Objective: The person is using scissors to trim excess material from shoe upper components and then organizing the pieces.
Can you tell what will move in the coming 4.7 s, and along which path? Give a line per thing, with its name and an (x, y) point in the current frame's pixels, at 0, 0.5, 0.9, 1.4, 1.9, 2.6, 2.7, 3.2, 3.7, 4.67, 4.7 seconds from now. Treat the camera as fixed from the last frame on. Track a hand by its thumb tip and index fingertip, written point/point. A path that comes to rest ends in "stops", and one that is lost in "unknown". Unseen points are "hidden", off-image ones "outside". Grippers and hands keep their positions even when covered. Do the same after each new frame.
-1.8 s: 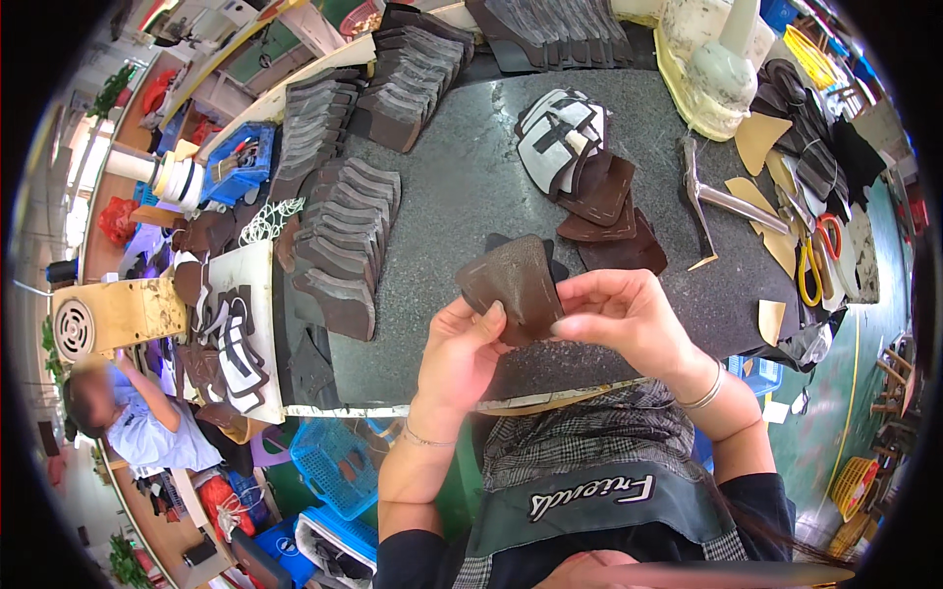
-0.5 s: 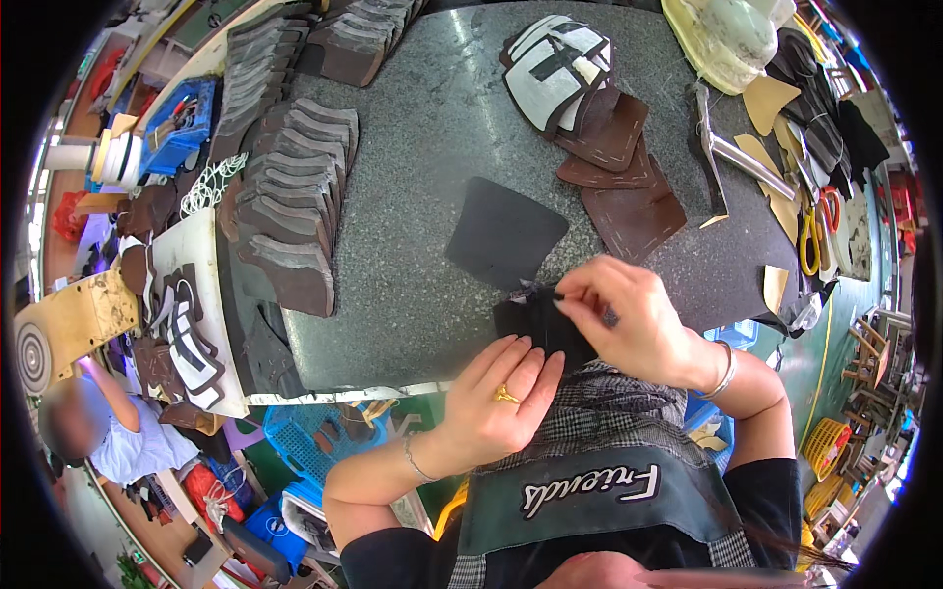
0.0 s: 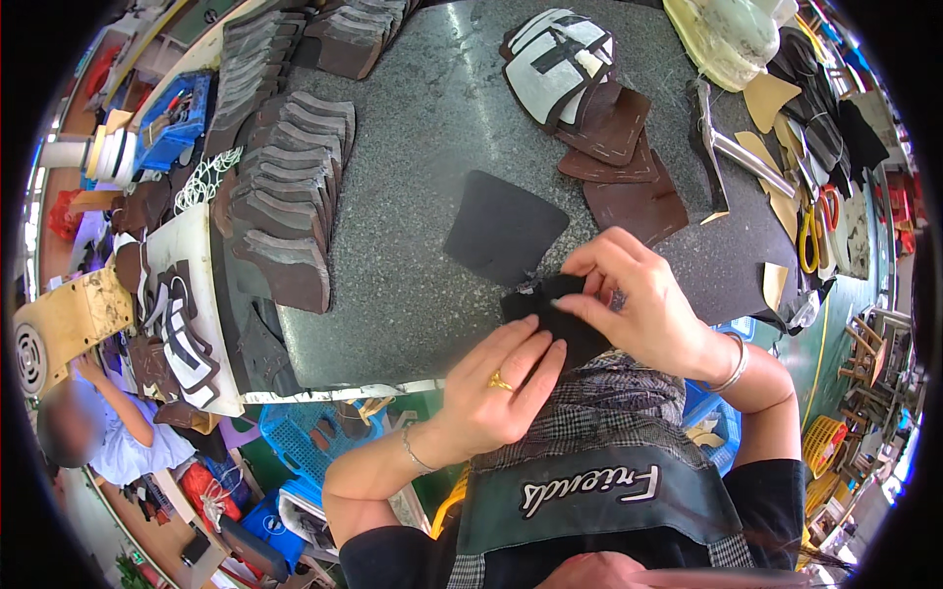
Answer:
brown leather piece: (554, 320) (552, 323) (557, 323) (554, 314) (561, 314) (524, 302) (519, 299) (521, 302) (489, 301) (355, 258) (355, 258)
black lining piece: (504, 227) (504, 227) (504, 227) (504, 227) (504, 227) (504, 227) (504, 227) (504, 227) (504, 227) (548, 277) (546, 277)
brown leather piece: (638, 205) (638, 205) (638, 205) (638, 205) (638, 205) (638, 205) (638, 205) (638, 205) (638, 205) (665, 225) (675, 219)
left hand: (537, 383)/(559, 345) (547, 374)/(565, 344) (553, 370)/(569, 347) (555, 364)/(562, 337) (556, 365)/(562, 340) (527, 335)/(521, 288) (512, 327)/(513, 279) (485, 321)/(499, 304) (460, 313)/(457, 275) (533, 325)/(550, 298) (535, 327)/(552, 298)
right hand: (565, 311)/(576, 269) (573, 308)/(581, 295) (589, 338)/(593, 331) (572, 307)/(589, 290) (621, 316)/(618, 284) (572, 339)/(569, 337) (578, 319)/(558, 310) (559, 293)/(547, 279) (545, 309)/(562, 306) (710, 280)/(690, 248) (722, 273)/(704, 238)

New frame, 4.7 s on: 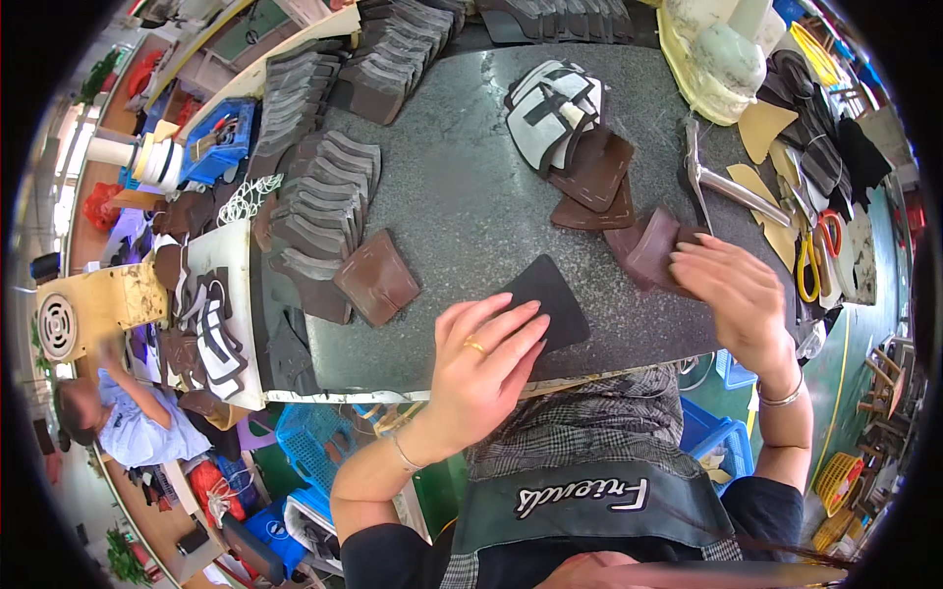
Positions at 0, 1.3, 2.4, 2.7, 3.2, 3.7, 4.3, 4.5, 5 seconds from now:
black lining piece: (542, 302) (520, 300) (537, 405) (543, 354) (549, 327) hidden hidden hidden hidden
brown leather piece: (660, 252) (530, 350) (542, 391) (541, 332) (545, 314) (511, 285) (535, 348) (420, 335) (386, 265)
left hand: (531, 346)/(543, 320) (498, 374)/(509, 362) (546, 436)/(539, 388) (550, 376)/(529, 320) (530, 329)/(523, 315) (523, 321)/(506, 268) (504, 358)/(504, 325) (406, 338)/(385, 303) (391, 262)/(362, 226)
right hand: (707, 302)/(686, 269) (579, 379)/(558, 361) (572, 397)/(559, 376) (555, 373)/(556, 334) (559, 326)/(567, 315) (588, 308)/(580, 277) (553, 351)/(557, 346) (527, 346)/(528, 337) unknown

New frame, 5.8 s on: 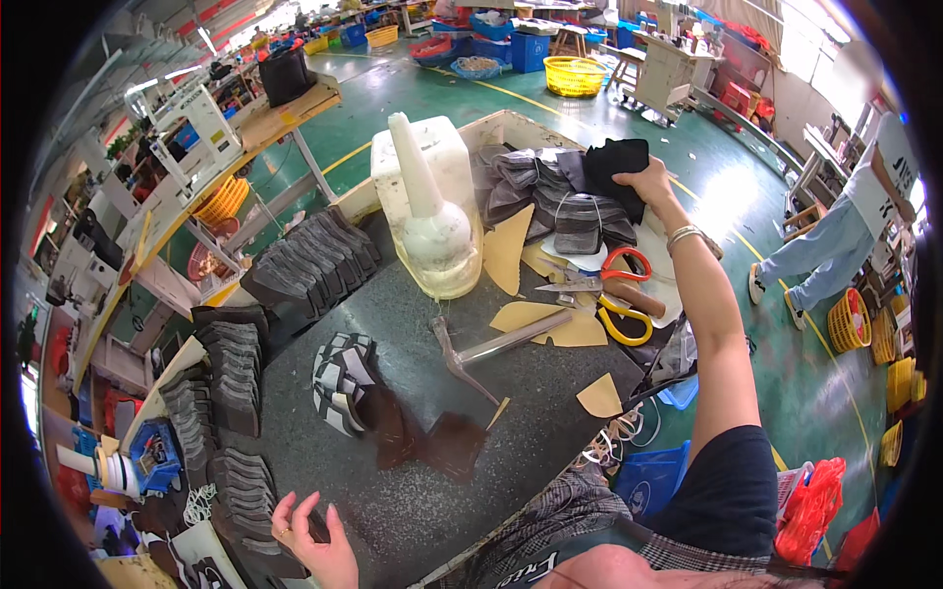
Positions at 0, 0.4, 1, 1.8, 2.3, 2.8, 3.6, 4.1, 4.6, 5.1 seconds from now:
stack of black lining pieces: (614, 169) (590, 162) (420, 366) (298, 446) (282, 445) (277, 481) stops
black lining piece: hidden hidden hidden hidden (289, 465) (319, 495) (377, 520) (420, 525) (420, 525) (428, 533)
brown leather piece: hidden hidden hidden hidden hidden hidden hidden (460, 549) (444, 556) (428, 532)
left hand: (331, 516)/(315, 502) (346, 514)/(331, 500) (341, 528)/(378, 443) (339, 489)/(312, 464) (251, 486)/(245, 472) (283, 509)/(283, 490) (383, 563)/(381, 537) outside/(454, 571) outside/(432, 586) (427, 570)/(422, 560)
right hand: (613, 180)/(621, 164) (580, 181)/(590, 139) (492, 427)/(456, 428) (366, 481)/(348, 478) (349, 475)/(330, 472) (319, 484)/(293, 483) (447, 482)/(391, 470) (488, 566)/(461, 566) (470, 559)/(446, 560) (451, 534)/(425, 532)

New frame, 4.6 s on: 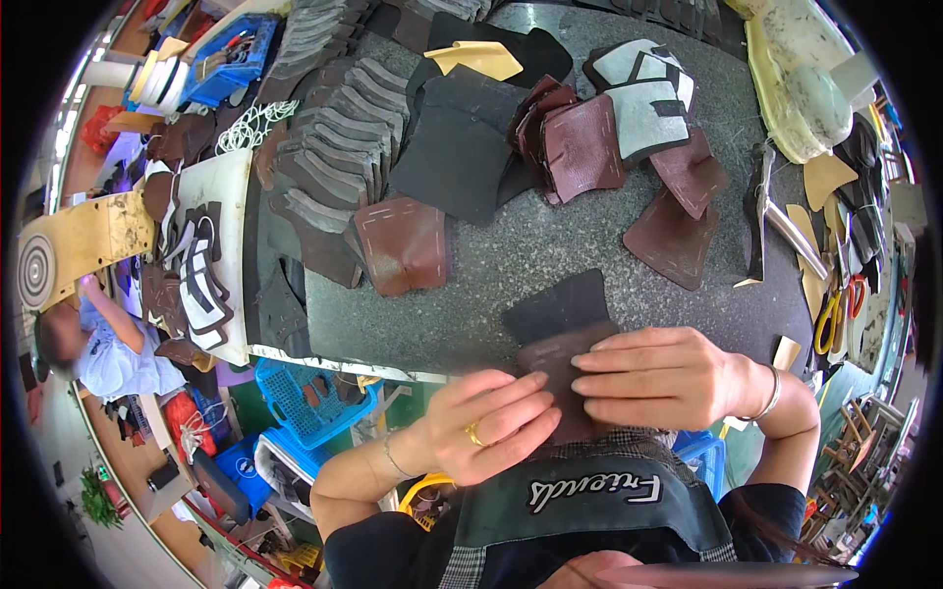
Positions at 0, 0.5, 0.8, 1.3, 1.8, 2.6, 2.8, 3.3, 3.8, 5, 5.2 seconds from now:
black lining piece: (557, 306) (560, 328) (562, 338) (566, 356) hidden hidden hidden hidden hidden hidden hidden
brown leather piece: (569, 375) (560, 325) (561, 329) (581, 339) (539, 309) (349, 274) stops
black lining piece: hidden hidden hidden hidden hidden (470, 146) (453, 139) (567, 320) (593, 353) (583, 361) (581, 363)
brown leather piece: hidden hidden hidden hidden hidden hidden hidden (625, 145) (633, 263) (567, 329) (579, 330)
left hand: (531, 427)/(549, 416) (533, 376)/(546, 364) (537, 402)/(555, 366) (571, 371)/(555, 347) (502, 324)/(526, 294) (501, 216)/(486, 153) (478, 199)/(473, 175) (519, 354)/(555, 337) (586, 293)/(617, 222) (549, 392)/(564, 355) (576, 413)/(576, 321)
right hand: (624, 414)/(604, 399) (610, 360)/(590, 336) (615, 377)/(592, 351) (590, 378)/(589, 336) (615, 352)/(589, 350) (608, 191)/(586, 132) (661, 217)/(645, 186) (672, 185)/(656, 166) (715, 306)/(683, 298) (621, 362)/(603, 342) (616, 349)/(600, 343)

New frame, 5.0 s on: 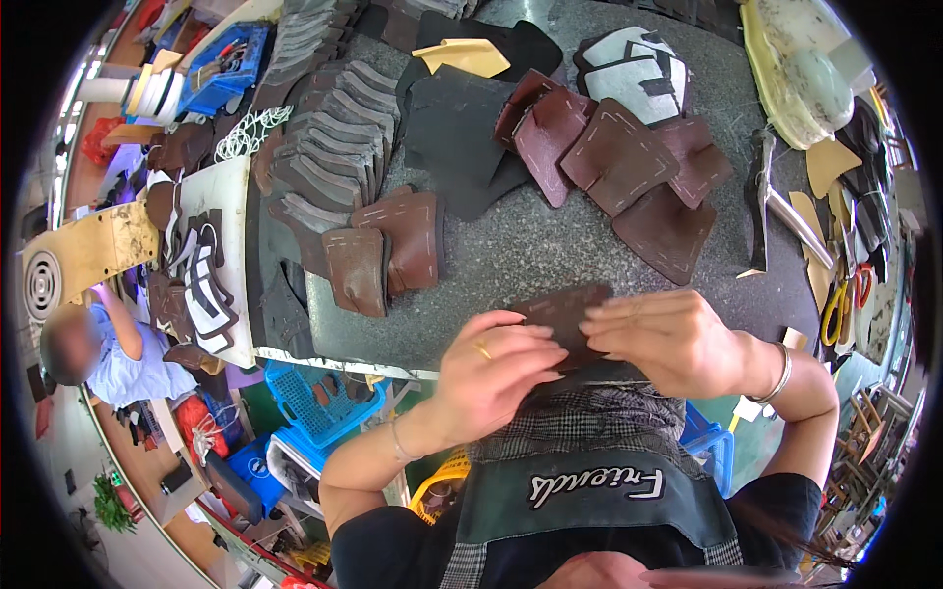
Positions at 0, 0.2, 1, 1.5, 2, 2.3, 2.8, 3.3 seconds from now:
brown leather piece: (567, 324) (577, 326) (586, 294) (565, 329) (402, 256) (365, 256) stops
black lining piece: hidden hidden hidden hidden hidden (457, 138) (527, 236) (555, 282)
brown leather piece: (551, 140) (551, 140) (551, 140) (551, 140) (551, 140) (545, 122) (607, 118) (580, 326)
left hand: (549, 388)/(562, 351) (572, 410)/(570, 318) (494, 275)/(440, 212) (528, 357)/(546, 306) (370, 256)/(340, 218) (475, 166)/(465, 129) (532, 313)/(539, 270) (556, 360)/(531, 296)
right hand: (620, 357)/(601, 338) (613, 344)/(598, 338) (639, 312)/(642, 303) (587, 328)/(580, 317) (566, 250)/(572, 197) (550, 186)/(552, 121) (631, 145)/(622, 117) (647, 336)/(628, 322)

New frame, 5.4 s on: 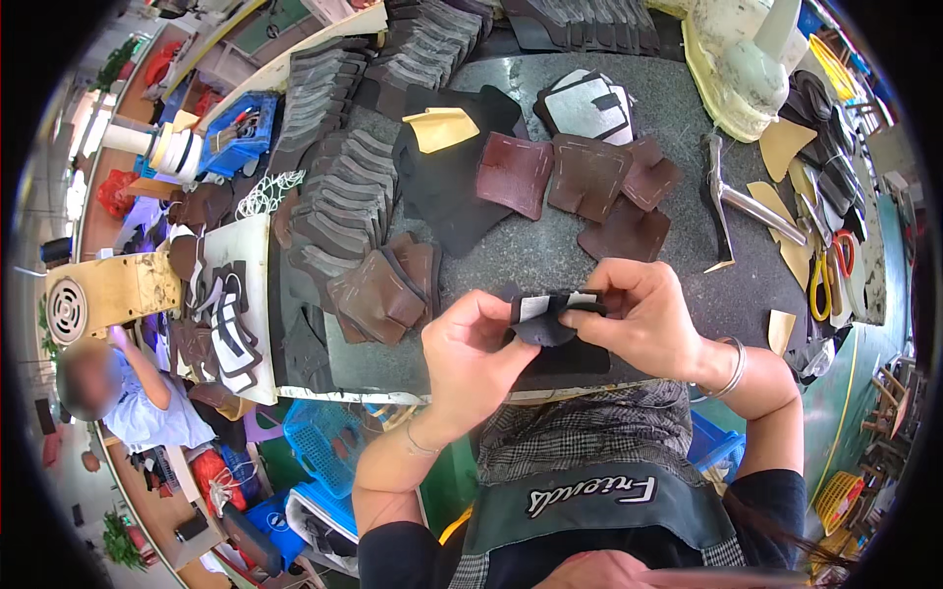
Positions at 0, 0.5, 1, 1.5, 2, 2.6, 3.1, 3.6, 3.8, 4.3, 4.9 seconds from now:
stack of black lining pieces: (448, 174) (448, 174) (448, 174) (448, 174) (448, 174) (448, 174) (448, 174) (480, 161) (457, 177) (464, 179) (489, 172)
black lining piece: (548, 327) (550, 329) (551, 257) hidden hidden hidden hidden hidden hidden hidden hidden
brown leather piece: (557, 305) (558, 302) (521, 304) (499, 341) (367, 300) (367, 300) (367, 300) (367, 300) (367, 300) (367, 300) hidden
black lining piece: (575, 361) (575, 361) (575, 361) (575, 361) (520, 319) (526, 332) hidden hidden hidden hidden hidden
brown leather piece with white backing: (588, 177) (588, 177) (588, 177) (588, 177) (574, 175) (659, 182) (534, 158) (608, 118) (510, 143) (478, 170) (551, 94)
left hand: (538, 334)/(524, 315) (495, 290)/(511, 285) (507, 325)/(505, 291) (488, 369)/(491, 331) (527, 383)/(530, 336) (486, 335)/(499, 307) (470, 210)/(455, 181) (446, 162)/(446, 140) (432, 156)/(432, 149) (437, 207)/(441, 185) (498, 125)/(484, 112)
right hand: (568, 328)/(573, 309) (584, 316)/(572, 293) (557, 325)/(548, 308) (530, 339)/(537, 332) (603, 206)/(587, 179) (685, 193)/(672, 171) (564, 146)/(544, 143) (625, 122)/(624, 96) (526, 143)/(537, 139) (492, 174)/(508, 169) (585, 64)/(558, 72)

